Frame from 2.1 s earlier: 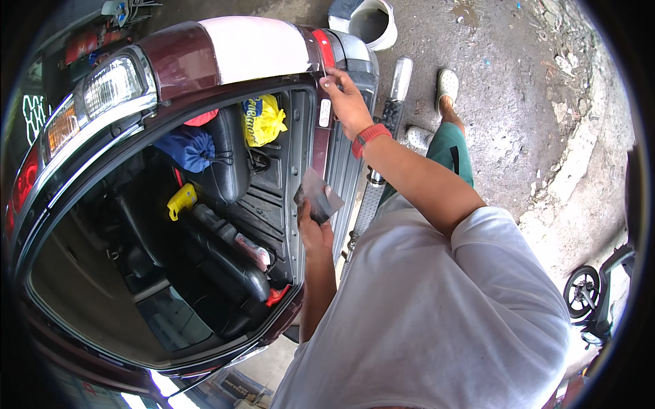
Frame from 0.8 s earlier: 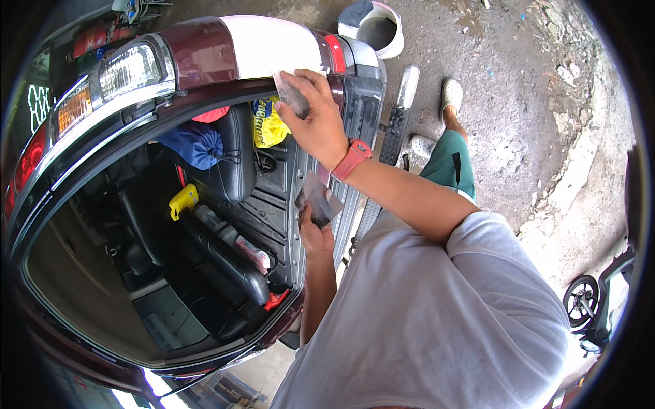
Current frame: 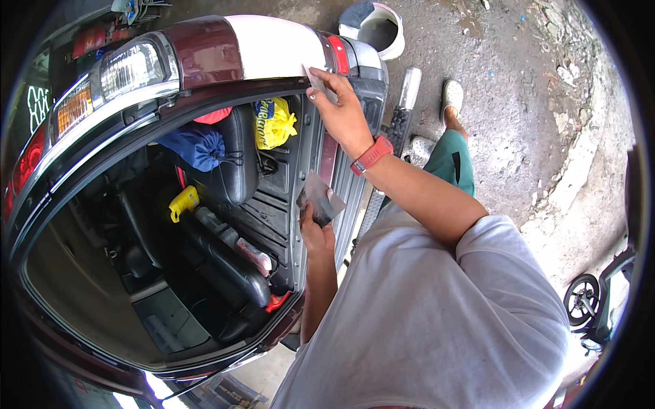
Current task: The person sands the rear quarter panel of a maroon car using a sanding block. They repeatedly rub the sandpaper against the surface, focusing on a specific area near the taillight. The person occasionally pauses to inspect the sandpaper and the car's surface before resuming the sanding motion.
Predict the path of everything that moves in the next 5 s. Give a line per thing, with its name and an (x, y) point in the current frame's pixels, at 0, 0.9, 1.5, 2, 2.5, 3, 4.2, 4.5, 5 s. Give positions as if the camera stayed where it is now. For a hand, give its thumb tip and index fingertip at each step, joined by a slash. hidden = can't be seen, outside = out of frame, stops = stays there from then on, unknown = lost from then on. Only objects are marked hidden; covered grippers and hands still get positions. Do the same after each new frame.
large metal putty spreader: (320, 200) (296, 175) (361, 112) (359, 67) (136, 115) (107, 155) (99, 183) stops
small metal putty spreader: (321, 86) (349, 157) (386, 69) (383, 2) (350, 1) (262, 28) (289, 30) (302, 22) (275, 25)
left hand: (307, 203)/(310, 193) (281, 183)/(276, 172) (342, 116)/(335, 107) (337, 64)/(329, 71) (101, 117)/(109, 131) (82, 153)/(91, 155) (79, 180)/(92, 169) (79, 183)/(92, 172) (76, 181)/(89, 167)
right hand: (312, 94)/(315, 72) (356, 193)/(330, 196) (420, 93)/(376, 63) (405, 21)/(365, 13) (355, 3)/outside (280, 26)/(258, 31) (307, 32)/(271, 28) (322, 26)/(287, 21) (296, 25)/(264, 28)

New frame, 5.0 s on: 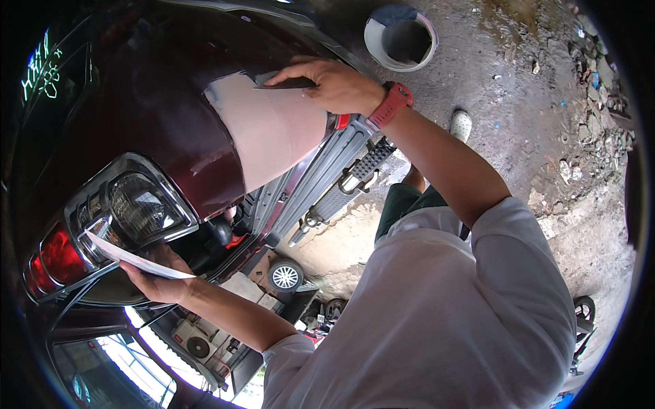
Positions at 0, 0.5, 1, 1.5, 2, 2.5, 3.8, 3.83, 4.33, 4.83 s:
large metal putty spreader: (135, 260) (135, 265) (260, 199) (313, 189) (141, 237) (145, 241) (138, 256) (136, 253) (138, 246) (140, 259)
small metal putty spreader: (287, 82) (314, 135) (352, 196) (378, 138) (309, 77) (292, 77) (309, 147) (310, 151) (279, 62) (298, 118)
left hand: (120, 268)/(115, 238) (120, 265)/(119, 241) (241, 217)/(229, 194) (303, 197)/(294, 181) (127, 258)/(116, 231) (129, 257)/(120, 233) (125, 264)/(114, 236) (125, 264)/(114, 236) (126, 259)/(115, 234) (125, 266)/(114, 239)
right hand: (309, 88)/(273, 81) (326, 158)/(296, 136) (358, 224)/(336, 219) (389, 175)/(350, 167) (333, 85)/(298, 67) (319, 87)/(283, 79) (317, 173)/(292, 151) (316, 177)/(292, 155) (300, 70)/(272, 60) (319, 125)/(281, 109)

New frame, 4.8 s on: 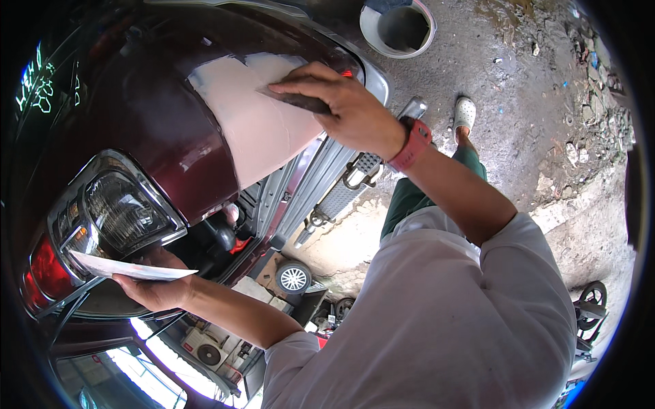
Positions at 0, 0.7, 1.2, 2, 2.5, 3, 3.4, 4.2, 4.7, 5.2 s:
large metal putty spreader: (130, 269) (131, 276) (128, 264) (128, 267) (128, 275) (160, 265) (315, 211) (119, 243) (125, 246) (125, 252)
small metal putty spreader: (296, 100) (311, 138) (336, 93) (300, 103) (311, 145) (335, 145) (367, 199) (321, 96) (311, 94) (253, 54)
left hand: (113, 277)/(102, 248) (112, 280)/(116, 264) (111, 276)/(104, 245) (113, 276)/(106, 251) (111, 276)/(111, 257) (146, 280)/(131, 249) (291, 220)/(288, 202) (108, 269)/(96, 241) (109, 264)/(104, 237) (109, 265)/(103, 240)
right hand: (320, 108)/(277, 91) (311, 170)/(289, 151) (340, 119)/(320, 90) (321, 117)/(282, 94) (313, 181)/(291, 154) (338, 177)/(318, 154) (378, 222)/(349, 225) (339, 104)/(316, 94) (312, 97)/(297, 83) (266, 47)/(258, 50)

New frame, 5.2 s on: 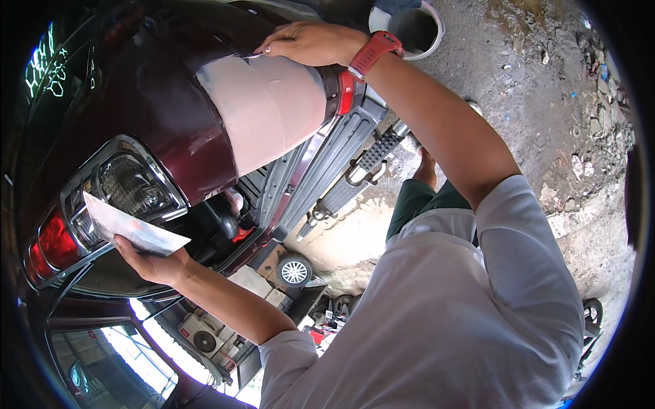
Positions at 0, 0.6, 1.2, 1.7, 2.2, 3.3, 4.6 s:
large metal putty spreader: (131, 229) (131, 243) (130, 246) (129, 237) (131, 243) (130, 238) (133, 236)
small metal putty spreader: (258, 54) (307, 107) (314, 131) (318, 68) (300, 72) (312, 60) (331, 77)
left hand: (115, 240)/(111, 218) (115, 250)/(110, 223) (120, 259)/(114, 231) (117, 248)/(112, 222) stops
right hand: (269, 48)/(263, 50) (305, 139)/(290, 112) (303, 171)/(293, 150) (318, 85)/(311, 57) (298, 81)/(289, 70) (319, 67)/(313, 54) (327, 97)/(324, 69)

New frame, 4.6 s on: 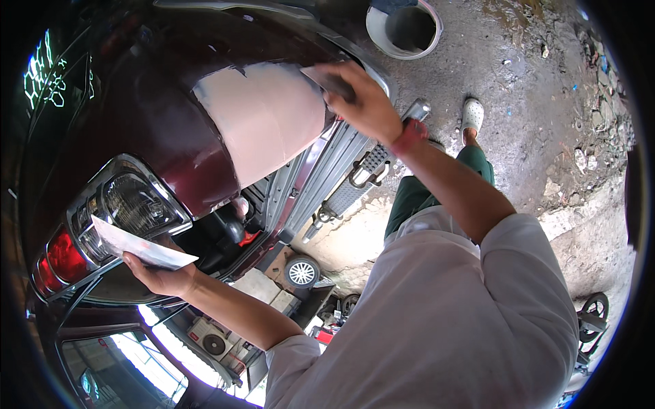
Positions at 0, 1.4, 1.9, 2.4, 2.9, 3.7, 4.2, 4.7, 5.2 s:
large metal putty spreader: (139, 246) (137, 247) (138, 244) (137, 234) (137, 211) (137, 208) (145, 209) (143, 204) (144, 211)
small metal putty spreader: (330, 82) (340, 108) (325, 148) (320, 144) (331, 116) (348, 88) (377, 128) (326, 81) (312, 155)
left hand: (124, 259)/(120, 231) (125, 258)/(119, 233) (124, 258)/(120, 229) (123, 250)/(117, 225) (121, 242)/(111, 208) (122, 238)/(110, 205) (127, 233)/(120, 206) (125, 227)/(122, 198) (127, 234)/(122, 206)
right hand: (326, 103)/(322, 75) (334, 122)/(337, 96) (319, 169)/(313, 141) (321, 167)/(310, 142) (334, 145)/(309, 145) (343, 104)/(331, 83) (374, 138)/(364, 120) (334, 89)/(328, 81) (309, 168)/(301, 147)

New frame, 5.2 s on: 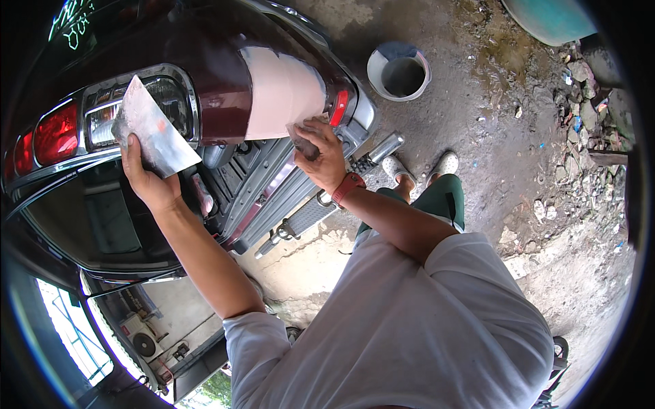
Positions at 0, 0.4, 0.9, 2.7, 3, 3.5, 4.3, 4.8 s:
large metal putty spreader: (152, 129) (153, 128) (289, 121) outside hidden outside outside outside
small metal putty spreader: (304, 140) (339, 108) (422, 146) outside hidden hidden outside outside
left hand: (130, 138)/(132, 118) (131, 138)/(133, 119) (264, 127)/(263, 112) outside unknown
right hand: (297, 151)/(298, 130) (330, 121)/(329, 106) (426, 156)/(418, 125) outside unknown

